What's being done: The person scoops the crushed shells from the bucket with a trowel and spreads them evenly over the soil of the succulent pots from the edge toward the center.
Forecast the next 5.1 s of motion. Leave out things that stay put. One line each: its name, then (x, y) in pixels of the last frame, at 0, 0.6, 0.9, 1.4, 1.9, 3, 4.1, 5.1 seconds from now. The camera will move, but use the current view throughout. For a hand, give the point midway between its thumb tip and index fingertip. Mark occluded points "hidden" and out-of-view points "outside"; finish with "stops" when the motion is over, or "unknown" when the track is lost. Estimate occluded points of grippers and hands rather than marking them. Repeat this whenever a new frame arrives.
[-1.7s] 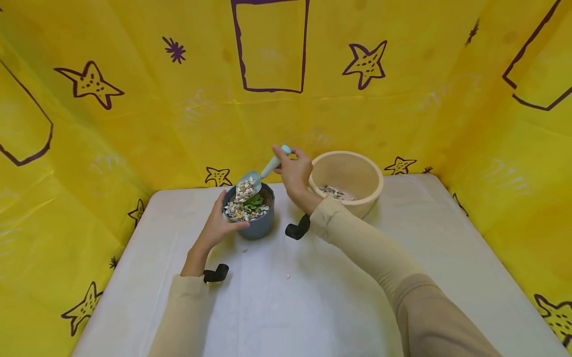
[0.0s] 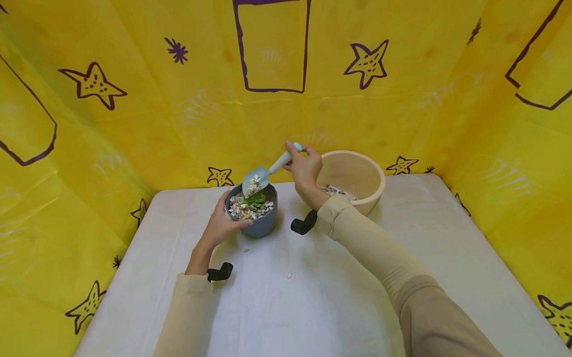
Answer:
light blue trowel: (270, 172) (268, 173) (266, 175) (270, 174) (273, 169) (303, 153) (337, 140) (351, 140)
left hand: (236, 205) (236, 207) (236, 206) (237, 208) (236, 207) (232, 204) (252, 178) (285, 177)
right hand: (285, 144) (278, 144) (277, 145) (283, 146) (286, 142) (321, 117) (357, 103) (370, 102)

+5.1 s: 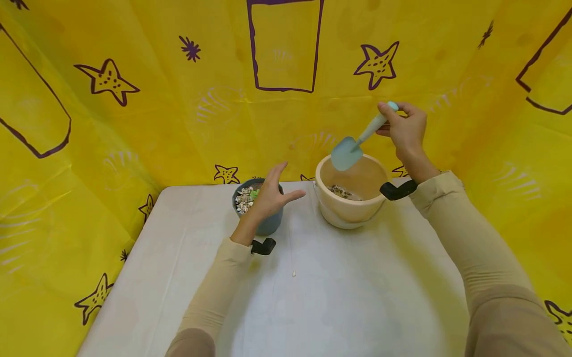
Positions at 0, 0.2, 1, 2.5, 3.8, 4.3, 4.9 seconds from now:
light blue trowel: (360, 140) (363, 144) (365, 158) (351, 177) (344, 180) (344, 180) (349, 184)
left hand: (293, 176) (299, 179) (315, 185) (323, 185) stops
right hand: (380, 103) (381, 107) (377, 126) (342, 165) (341, 163) (342, 164) (346, 166)

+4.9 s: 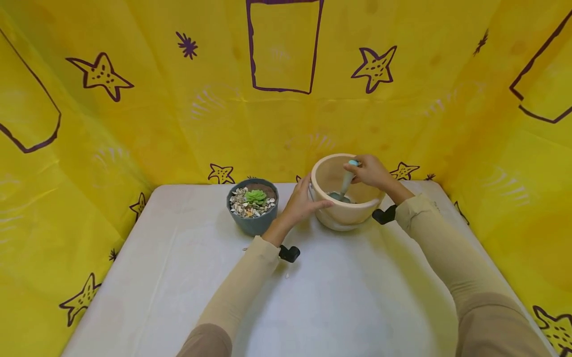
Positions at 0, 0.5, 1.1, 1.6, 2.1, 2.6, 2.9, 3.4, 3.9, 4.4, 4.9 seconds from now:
light blue trowel: (345, 186) (344, 187) (344, 188) (345, 188) (345, 186) (346, 182) (349, 181) (359, 173) (369, 168) (371, 167) (370, 162)
right hand: (342, 168) (344, 165) (348, 167) (355, 164) (362, 159) (368, 159) (371, 157) (387, 152) (401, 147) (406, 144) (404, 138)

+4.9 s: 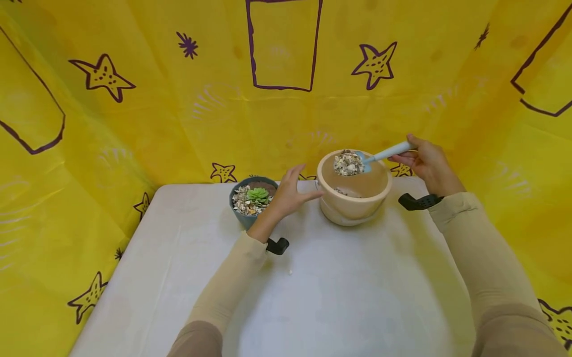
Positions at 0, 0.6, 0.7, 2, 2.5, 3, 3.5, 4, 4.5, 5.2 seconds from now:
light blue trowel: (371, 159) (354, 156) (351, 157) (305, 162) (291, 170) (290, 172) (286, 174) (286, 175) (283, 178) (282, 178)
left hand: (311, 177) (282, 171) (276, 170) (235, 192) (240, 197) (243, 201) stops
right hand: (405, 135) (389, 132) (385, 132) (337, 139) (319, 148) (317, 148) (314, 150) (313, 151) (308, 153) (305, 153)

